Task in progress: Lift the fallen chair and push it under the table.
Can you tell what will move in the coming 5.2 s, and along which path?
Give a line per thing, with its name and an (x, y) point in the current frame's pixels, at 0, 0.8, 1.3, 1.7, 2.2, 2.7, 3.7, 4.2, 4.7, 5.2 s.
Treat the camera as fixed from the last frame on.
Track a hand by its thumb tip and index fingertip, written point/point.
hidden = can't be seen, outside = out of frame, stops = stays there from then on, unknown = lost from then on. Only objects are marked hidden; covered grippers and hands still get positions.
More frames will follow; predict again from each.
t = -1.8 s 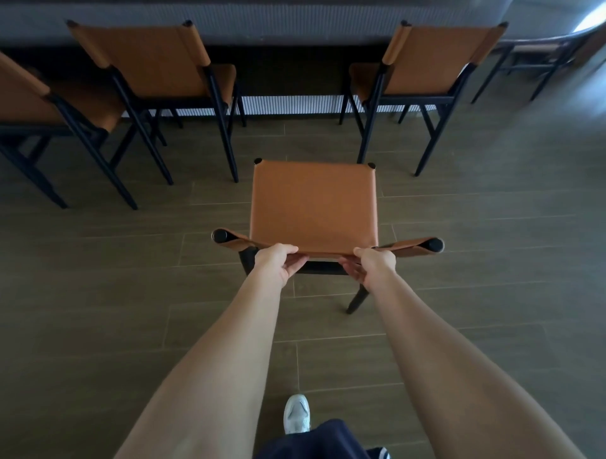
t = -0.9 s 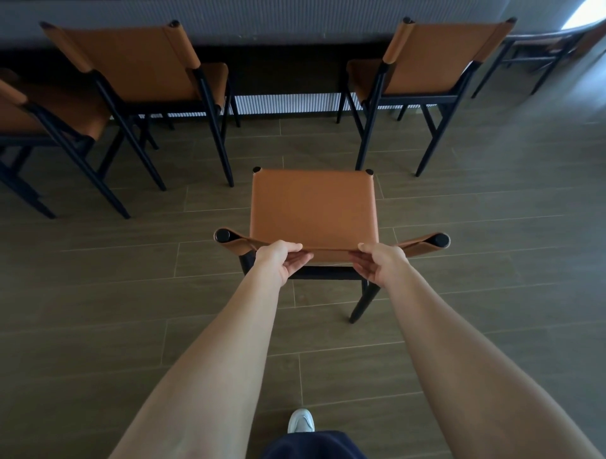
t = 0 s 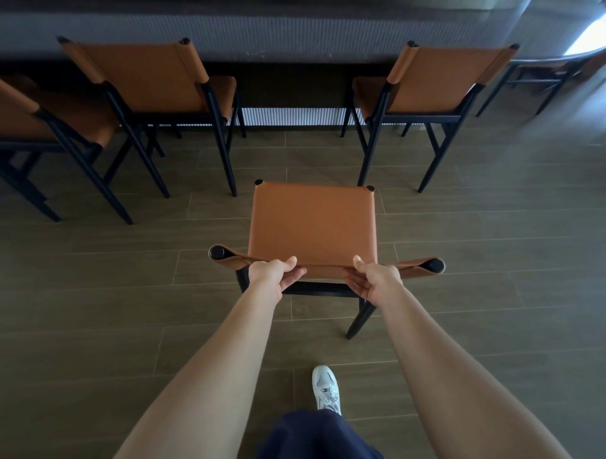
tan leather chair with black frame: (313, 249) (322, 233) (332, 200) (332, 179) (330, 145) (328, 113) (328, 83) (326, 65) (315, 27) (313, 45)
left hand: (298, 262)/(286, 261) (286, 234)/(282, 242) (296, 188)/(291, 190) (302, 146)/(300, 150) (308, 97)/(309, 108) (310, 63)/(308, 77) (308, 35)/(307, 45) (302, 28)/(304, 28) (293, 5)/(292, 0) (296, 32)/(293, 32)
right hand: (351, 261)/(357, 268) (355, 253)/(354, 246) (356, 188)/(360, 181) (359, 148)/(359, 147) (359, 103)/(358, 107) (356, 69)/(357, 77) (355, 43)/(357, 52) (350, 34)/(351, 42) (335, 8)/(336, 2) (334, 36)/(336, 40)

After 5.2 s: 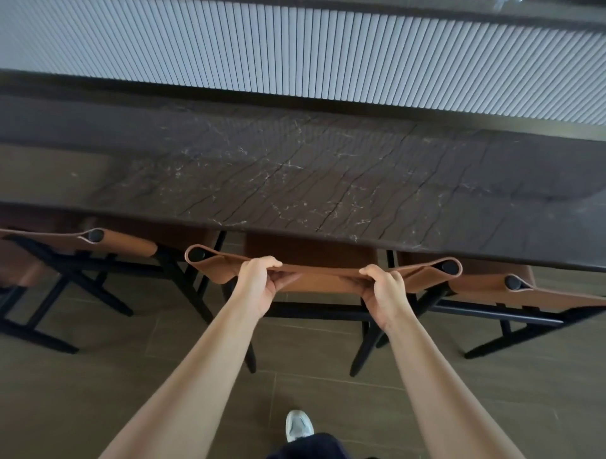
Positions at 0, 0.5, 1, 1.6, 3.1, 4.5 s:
tan leather chair with black frame: (315, 284) (312, 284) (294, 285) (301, 282) (320, 308) outside
left hand: (284, 265)/(281, 252) (285, 261)/(280, 250) (250, 274)/(248, 266) (270, 266)/(268, 253) (291, 313)/(289, 301) outside
right hand: (360, 270)/(364, 264) (358, 269)/(370, 264) (320, 289)/(324, 281) (340, 267)/(343, 258) (366, 315)/(367, 310) outside

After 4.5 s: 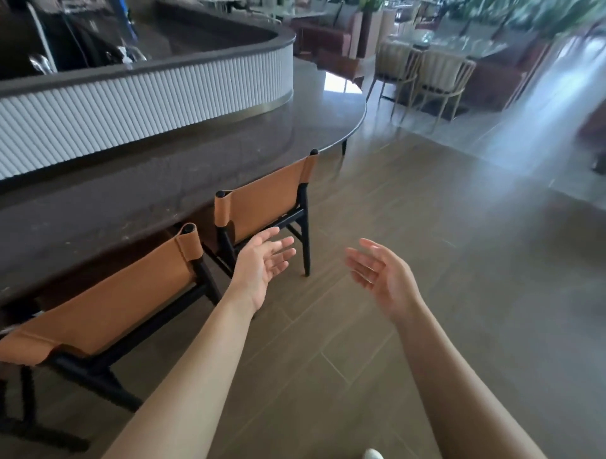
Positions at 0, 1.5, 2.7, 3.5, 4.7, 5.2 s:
left hand: (274, 243)/(280, 227) (494, 124)/(499, 117) (496, 78)/(499, 73) (471, 54)/(473, 50) (432, 40)/(434, 37) (419, 35)/(420, 34)
right hand: (370, 249)/(358, 241) (558, 137)/(549, 131) (537, 75)/(532, 73) (502, 54)/(496, 55) (452, 41)/(448, 42) (434, 37)/(431, 37)

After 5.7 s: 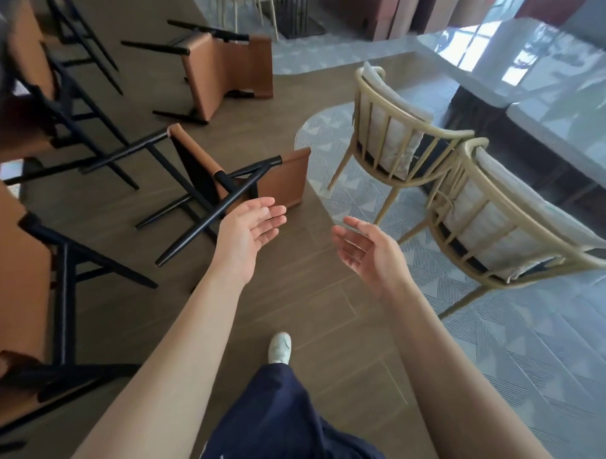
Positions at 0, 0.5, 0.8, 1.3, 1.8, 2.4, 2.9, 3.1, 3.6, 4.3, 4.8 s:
tan leather chair with black frame: (218, 185) (218, 185) (218, 185) (218, 185) (218, 185) (218, 185) (218, 185) (218, 188) (216, 192) (214, 186) (202, 171)
left hand: (263, 209)/(274, 199) (265, 136)/(272, 131) (279, 117)/(284, 114) (292, 93)/(297, 88) (294, 94)/(297, 89) (302, 116)/(301, 111) (309, 144)/(309, 139) (308, 149)/(308, 146) (306, 154)/(305, 151) (297, 139)/(296, 136) (277, 100)/(278, 96)
right hand: (357, 224)/(343, 219) (340, 150)/(331, 148) (343, 128)/(336, 127) (342, 99)/(335, 100) (328, 98)/(322, 100) (319, 120)/(314, 119) (319, 136)/(315, 135) (319, 140)/(314, 139) (316, 145)/(311, 145) (302, 146)/(300, 147) (282, 121)/(279, 121)

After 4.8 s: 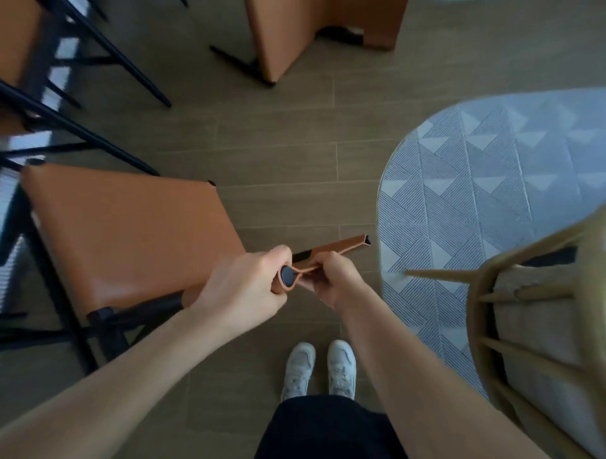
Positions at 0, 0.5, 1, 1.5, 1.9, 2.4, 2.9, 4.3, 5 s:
tan leather chair with black frame: (166, 270) (156, 266) (133, 275) (113, 290) (107, 305) (102, 314) (99, 314) (162, 289) (147, 305)
left hand: (283, 278)/(287, 269) (172, 260)/(165, 243) (44, 309)/(11, 292) outside outside outside outside outside outside
right hand: (311, 268)/(306, 259) (253, 222)/(255, 209) (153, 227)/(156, 216) (33, 304)/(57, 276) outside outside outside (162, 317)/(164, 294) (105, 376)/(108, 345)

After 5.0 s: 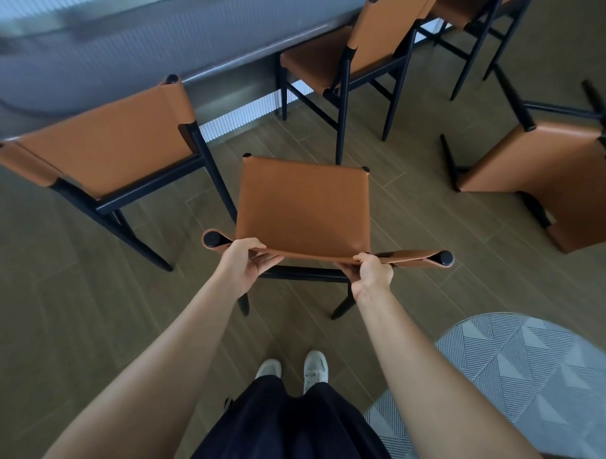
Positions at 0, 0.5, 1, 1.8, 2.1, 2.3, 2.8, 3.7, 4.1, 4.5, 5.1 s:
tan leather chair with black frame: (306, 235) (286, 235) (279, 236) (280, 234) (283, 229) (285, 222) (294, 186) (293, 142) (303, 113) (322, 95) (331, 80)
left hand: (267, 249)/(264, 237) (230, 250)/(230, 247) (223, 252)/(225, 247) (238, 239)/(236, 245) (240, 247)/(241, 241) (241, 237)/(241, 232) (239, 174)/(245, 169) (242, 118)/(245, 111) (260, 87)/(262, 83) (278, 79)/(278, 75) (292, 65)/(290, 60)
right hand: (351, 259)/(359, 249) (316, 258)/(331, 246) (307, 258)/(321, 246) (330, 241)/(329, 247) (329, 251)/(330, 243) (328, 238)/(329, 233) (332, 176)/(328, 174) (332, 119)/(333, 117) (344, 81)/(341, 84) (353, 63)/(350, 60) (358, 47)/(358, 41)

